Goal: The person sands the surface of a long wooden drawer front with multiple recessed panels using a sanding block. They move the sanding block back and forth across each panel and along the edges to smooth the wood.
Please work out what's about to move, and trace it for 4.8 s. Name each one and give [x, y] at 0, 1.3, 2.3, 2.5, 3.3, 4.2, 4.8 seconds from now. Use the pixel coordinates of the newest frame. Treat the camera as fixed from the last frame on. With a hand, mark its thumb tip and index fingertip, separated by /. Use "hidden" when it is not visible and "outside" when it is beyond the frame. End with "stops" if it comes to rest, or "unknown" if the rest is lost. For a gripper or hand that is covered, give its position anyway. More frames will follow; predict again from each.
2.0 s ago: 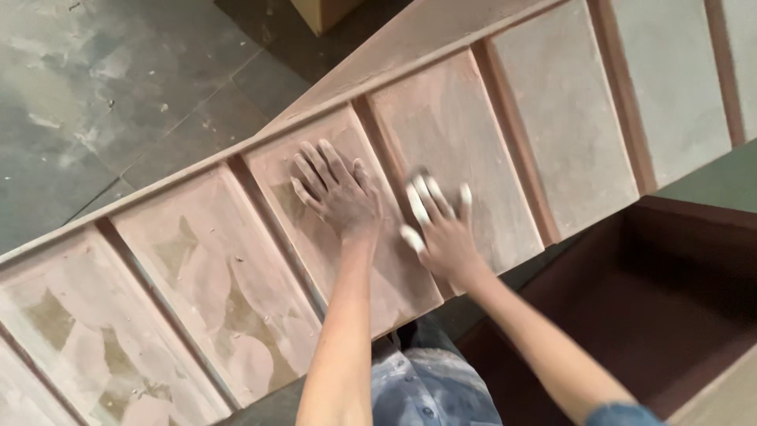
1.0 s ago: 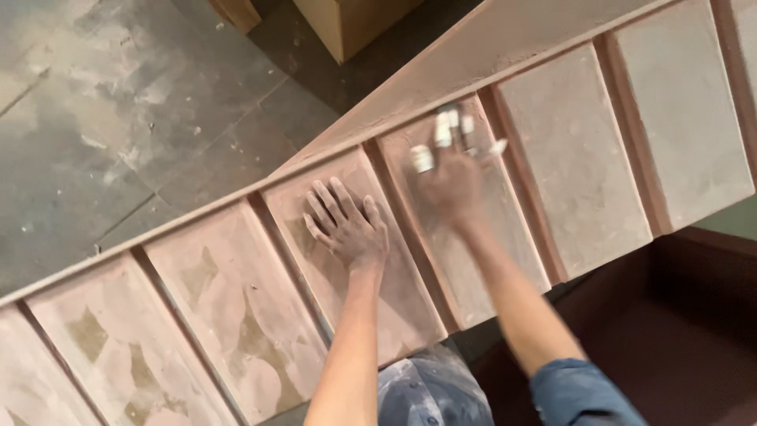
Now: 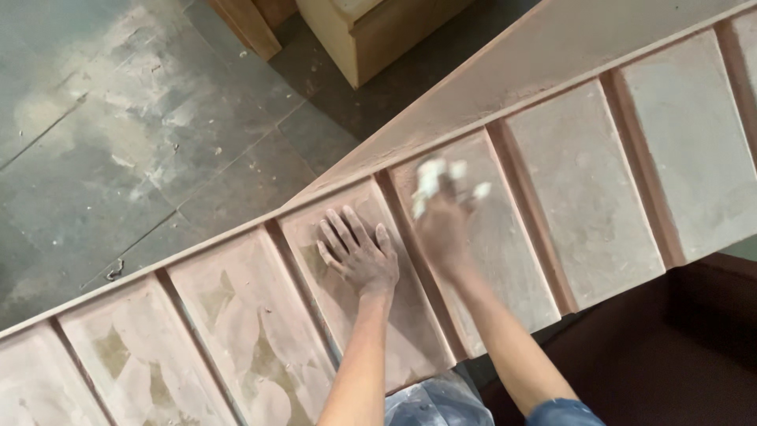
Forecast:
small dark gray sanding pad: [435, 180] [478, 146] [519, 215] [496, 160] [541, 260] [496, 163] [507, 186]
left hand: [380, 228]/[344, 208] [384, 230]/[346, 210] [389, 229]/[350, 210] [389, 231]/[351, 211] [396, 232]/[360, 213] [401, 243]/[365, 227] [397, 235]/[360, 216]
right hand: [420, 194]/[427, 168] [461, 151]/[487, 130] [491, 205]/[531, 194] [462, 163]/[493, 145] [533, 275]/[552, 251] [494, 185]/[498, 165] [506, 200]/[517, 166]

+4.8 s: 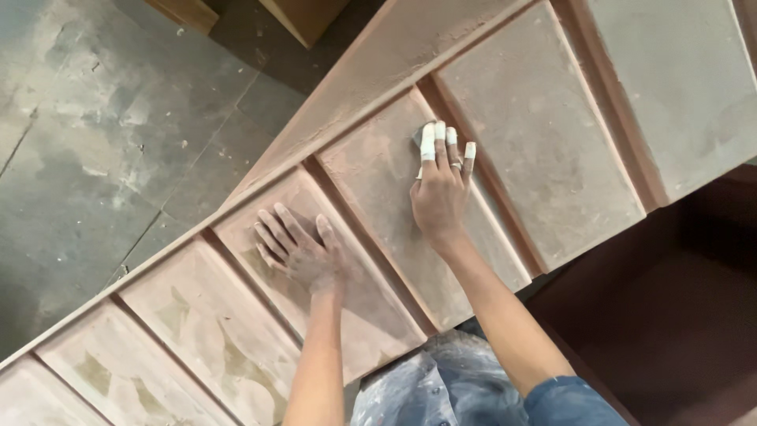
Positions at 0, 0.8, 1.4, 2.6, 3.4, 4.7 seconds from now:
small dark gray sanding pad: [426, 142] [391, 119] [338, 177] [371, 193] [332, 158] [363, 114]
left hand: [321, 217]/[274, 205] [305, 222]/[257, 210] [305, 219]/[257, 207] [303, 219]/[256, 208] [296, 218]/[249, 207] [295, 218]/[247, 207]
right hand: [428, 158]/[432, 118] [395, 131]/[395, 99] [325, 191]/[358, 160] [350, 206]/[368, 168] [318, 185]/[330, 144] [344, 135]/[366, 97]

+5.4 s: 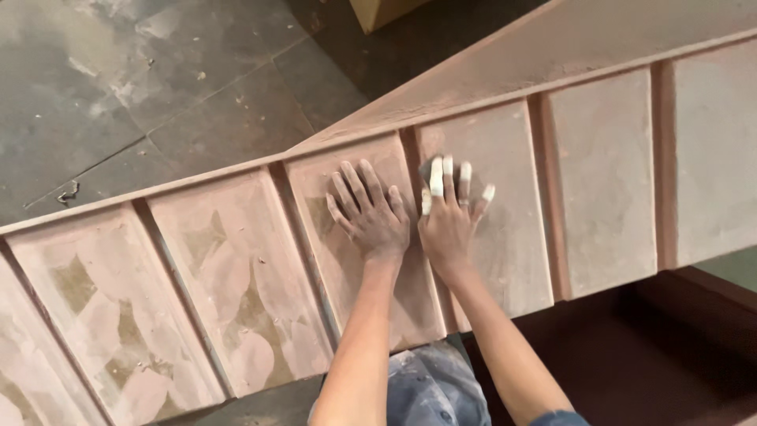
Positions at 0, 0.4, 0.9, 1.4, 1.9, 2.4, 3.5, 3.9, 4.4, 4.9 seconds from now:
small dark gray sanding pad: [433, 175] [425, 159] [426, 148] [431, 179] [430, 143] [425, 155] [417, 143] [427, 144] [433, 161] [430, 142]
right hand: [426, 194]/[438, 161] [419, 178]/[431, 146] [410, 162]/[431, 130] [420, 197]/[430, 165] [426, 174]/[429, 151] [421, 174]/[427, 143] [416, 165]/[422, 129] [421, 165]/[427, 141] [417, 176]/[434, 147] [425, 170]/[431, 138]

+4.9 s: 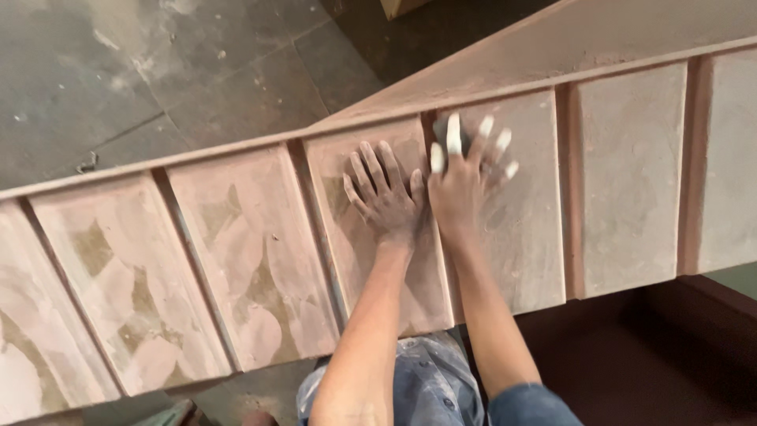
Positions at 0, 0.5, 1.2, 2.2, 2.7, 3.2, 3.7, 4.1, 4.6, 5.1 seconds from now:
small dark gray sanding pad: [448, 134] [444, 151] [446, 158] [446, 131] [444, 137] [458, 193] [472, 117] [475, 118] [475, 126] [472, 126]
right hand: [442, 161]/[449, 130] [435, 169]/[442, 136] [438, 174]/[448, 142] [448, 154]/[445, 123] [437, 155]/[451, 120] [454, 207]/[444, 175] [479, 145]/[456, 125] [475, 128]/[464, 110] [475, 147]/[455, 128] [474, 157]/[449, 135]

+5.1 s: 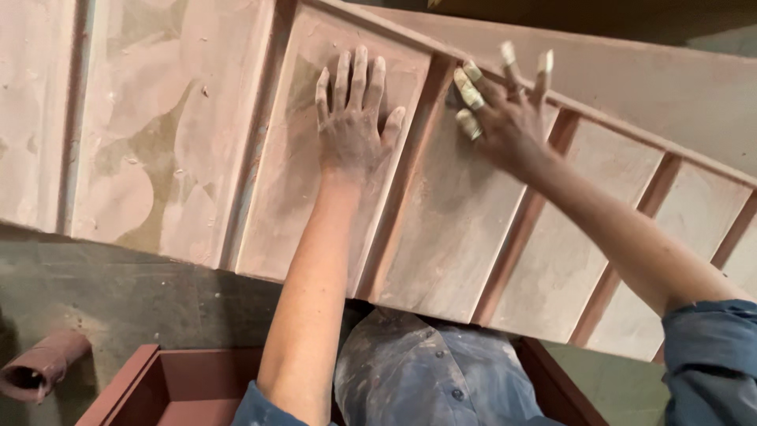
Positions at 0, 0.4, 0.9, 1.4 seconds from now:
small dark gray sanding pad: [467, 96] [456, 110] [510, 69] [510, 69]
left hand: [397, 113]/[377, 60] [392, 104]/[368, 51] [389, 74]/[360, 26] [438, 102]/[429, 58]
right hand: [451, 137]/[440, 99] [443, 148]/[439, 112] [485, 166]/[517, 124] [449, 194]/[448, 184]

